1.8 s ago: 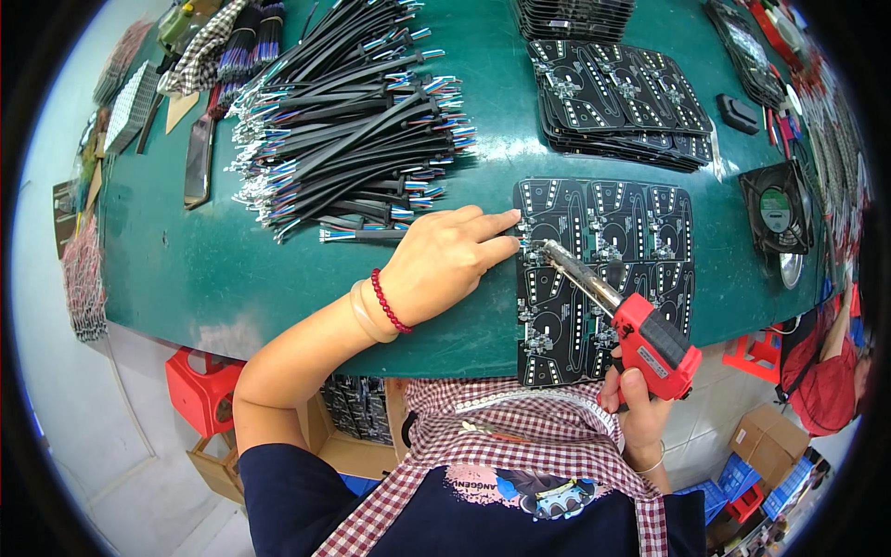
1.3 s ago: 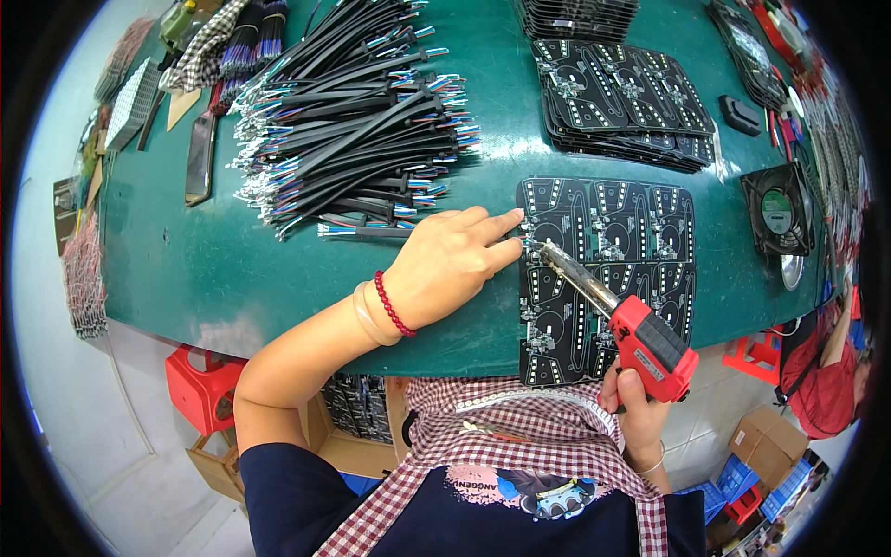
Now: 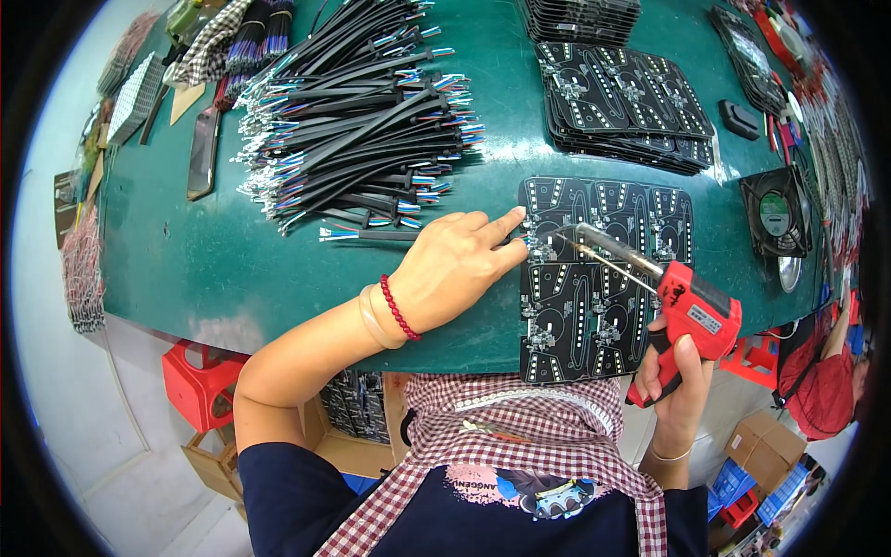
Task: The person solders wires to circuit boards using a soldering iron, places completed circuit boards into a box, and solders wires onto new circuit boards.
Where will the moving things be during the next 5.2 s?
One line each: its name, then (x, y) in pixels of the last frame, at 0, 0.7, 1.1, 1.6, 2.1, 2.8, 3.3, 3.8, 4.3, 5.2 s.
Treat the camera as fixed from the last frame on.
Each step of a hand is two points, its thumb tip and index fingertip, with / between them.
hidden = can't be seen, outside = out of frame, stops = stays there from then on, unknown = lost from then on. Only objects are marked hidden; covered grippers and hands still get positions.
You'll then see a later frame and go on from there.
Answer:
red soldering gun: (682, 298) (658, 304) (690, 302) (727, 310) (741, 318) (713, 318) (701, 318) (679, 324) (689, 325) (681, 327)
black sleeved cable with coloured wire ends: (404, 237) (405, 238) (406, 237) (407, 264) stops
left hand: (494, 258)/(511, 246) (497, 258)/(512, 246) (496, 258)/(513, 246) (503, 268)/(508, 251) (416, 76)/(436, 49) (549, 260)/(583, 241) (556, 260)/(579, 245) (547, 262)/(578, 247) (551, 263)/(579, 249) (555, 260)/(578, 249)
right hand: (688, 331)/(659, 321) (657, 338)/(642, 335) (690, 336)/(664, 320) (724, 336)/(700, 320) (739, 345)/(715, 327) (712, 349)/(688, 334) (699, 349)/(677, 335) (670, 354)/(656, 351) (682, 356)/(669, 338) (672, 357)/(656, 369)

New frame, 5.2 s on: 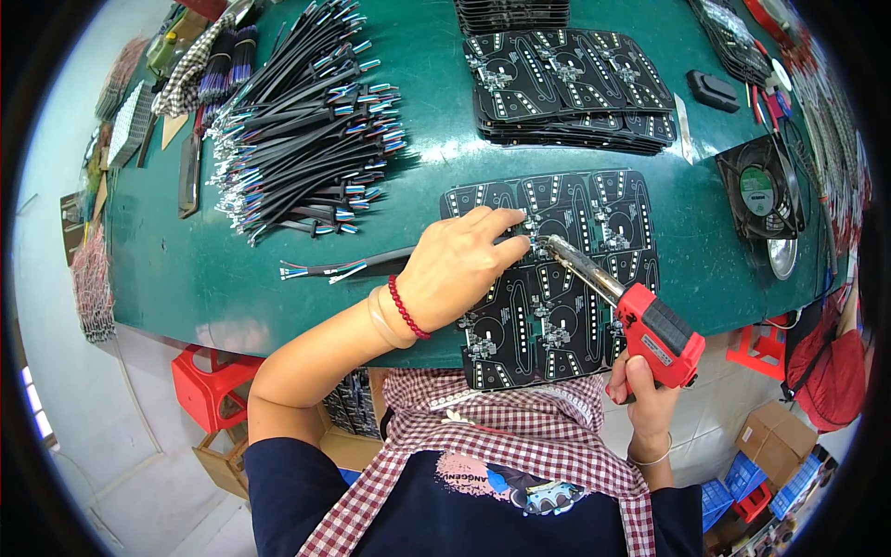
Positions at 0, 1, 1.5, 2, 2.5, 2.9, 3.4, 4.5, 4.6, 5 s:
red soldering gun: (647, 322) (654, 316) (668, 295) (659, 303) (670, 291) (665, 290) (673, 285) (735, 300) (741, 302) (720, 306)
black sleeved cable with coloured wire ends: (401, 256) (406, 260) (409, 261) (408, 260) (409, 261) (408, 261) (409, 260) (428, 255) stops
left hand: (498, 255)/(522, 243) (498, 261)/(523, 243) (502, 264)/(520, 245) (504, 266)/(511, 250) (502, 266)/(516, 248) (499, 262)/(519, 247) (504, 264)/(514, 250) (315, 71)/(323, 40) (426, 119)/(474, 98) (562, 240)/(582, 230)
right hand: (635, 354)/(620, 367) (645, 351)/(635, 344) (670, 332)/(650, 319) (653, 339)/(644, 334) (669, 326)/(653, 316) (667, 325)/(654, 319) (677, 321)/(659, 308) (733, 327)/(709, 312) (738, 330)/(714, 314) (719, 334)/(695, 318)

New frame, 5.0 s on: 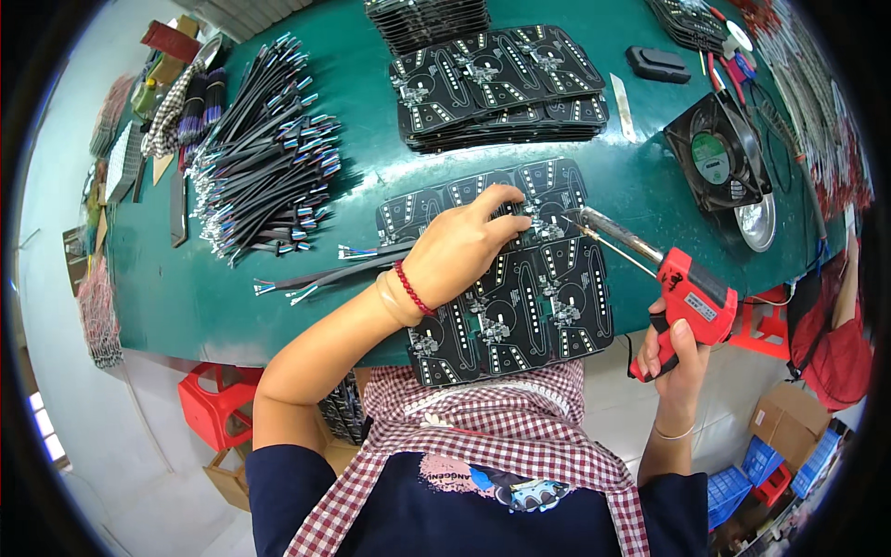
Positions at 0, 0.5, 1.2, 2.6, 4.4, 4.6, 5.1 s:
red soldering gun: (684, 287) (655, 287) (661, 290) (651, 295) (653, 295) (664, 290) (659, 287)
right hand: (683, 317)/(658, 303) (649, 320)/(636, 311) (651, 325)/(642, 308) (642, 328)/(635, 314) (645, 324)/(634, 323) (657, 325)/(645, 307) (654, 319)/(645, 319)

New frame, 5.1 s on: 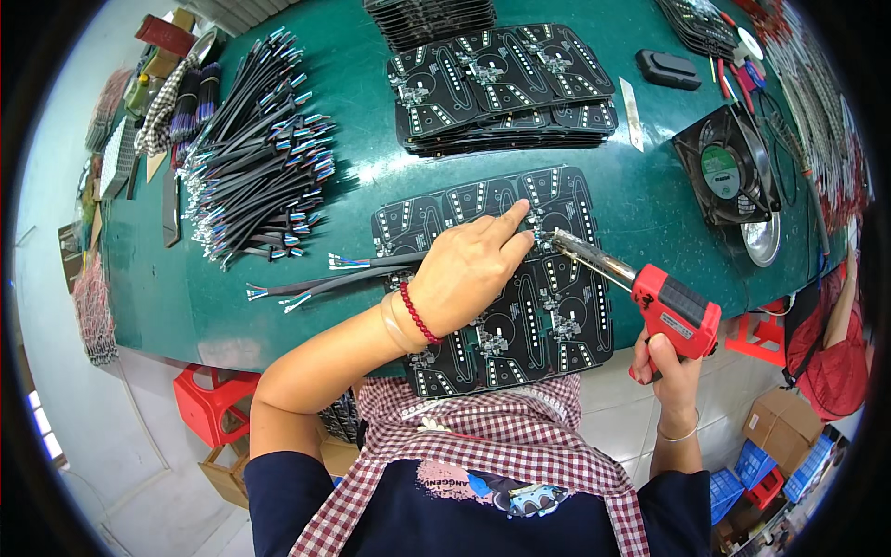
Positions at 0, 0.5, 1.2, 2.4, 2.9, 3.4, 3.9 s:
red soldering gun: (661, 299) (662, 299) (662, 300) (666, 293) (663, 298) (670, 291) (671, 282)
right hand: (656, 333)/(646, 331) (657, 332)/(646, 318) (655, 332)/(648, 319) (660, 327)/(653, 317) (657, 329)/(652, 321) (667, 325)/(656, 310) (672, 313)/(658, 309)

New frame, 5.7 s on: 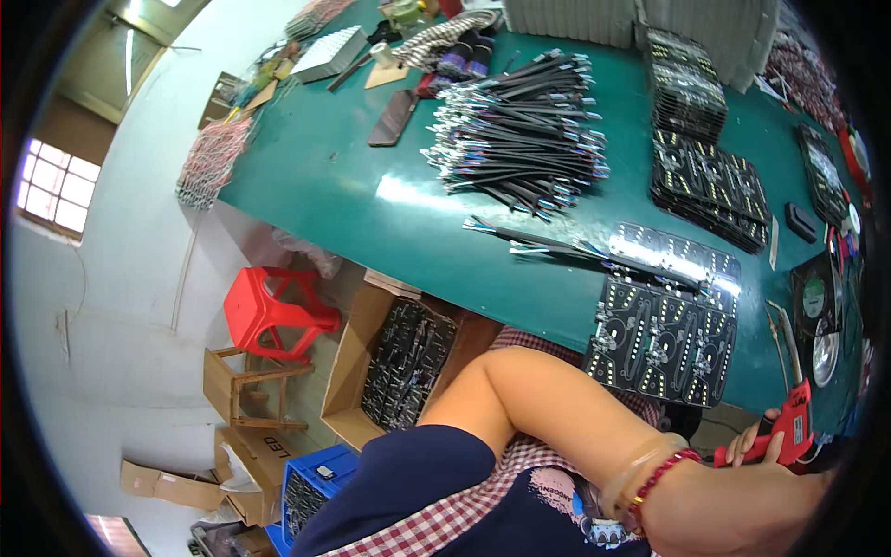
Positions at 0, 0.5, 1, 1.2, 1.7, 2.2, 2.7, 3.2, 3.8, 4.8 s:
red soldering gun: (794, 418) (792, 422) (793, 427) (790, 433) (790, 422) (798, 425) (778, 394) (774, 402) (686, 425) (663, 430)
right hand: (802, 446)/(796, 423) (787, 438)/(782, 414) (779, 448)/(773, 419) (776, 462)/(772, 425) (783, 445)/(760, 419) (788, 445)/(780, 414) (768, 418)/(752, 392) (764, 426)/(746, 400) (674, 450)/(658, 430) (639, 451)/(634, 438)

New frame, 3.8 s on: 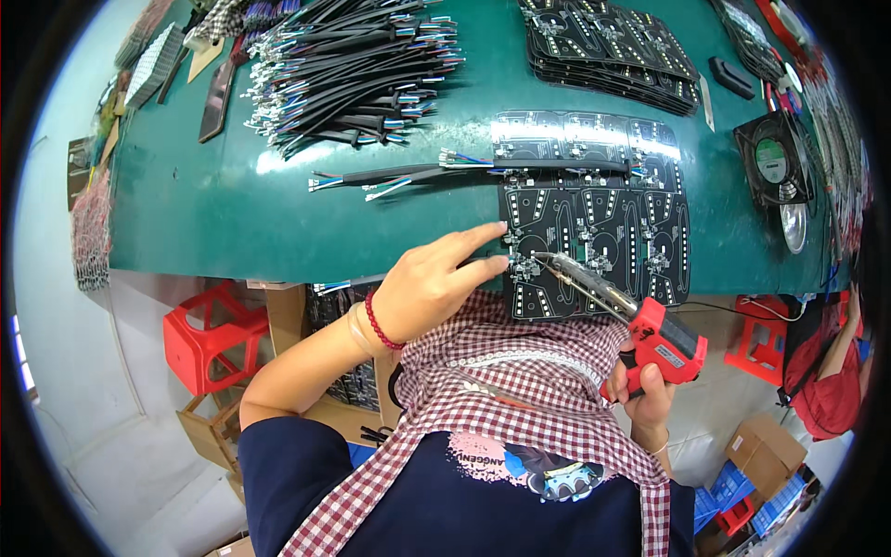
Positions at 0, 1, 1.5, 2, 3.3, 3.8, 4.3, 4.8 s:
red soldering gun: (656, 331) (630, 341) (632, 348) (626, 352) (636, 355) (632, 351) (673, 337) (711, 301)
black sleeved cable with coloured wire ends: (376, 278) (377, 273) (376, 270) (380, 259) (388, 256) (391, 258) (390, 263) (399, 242)
left hand: (475, 277)/(499, 261) (474, 270)/(496, 259) (474, 270)/(498, 259) (481, 265)/(498, 258) (476, 274)/(491, 264) (476, 273)/(494, 262) (476, 276)/(495, 266) (501, 304)/(493, 253)
right hand: (650, 366)/(624, 341) (610, 374)/(599, 356) (611, 381)/(600, 368) (601, 381)/(592, 384) (614, 385)/(598, 383) (615, 381)/(599, 377) (663, 371)/(637, 340) (702, 328)/(674, 298)

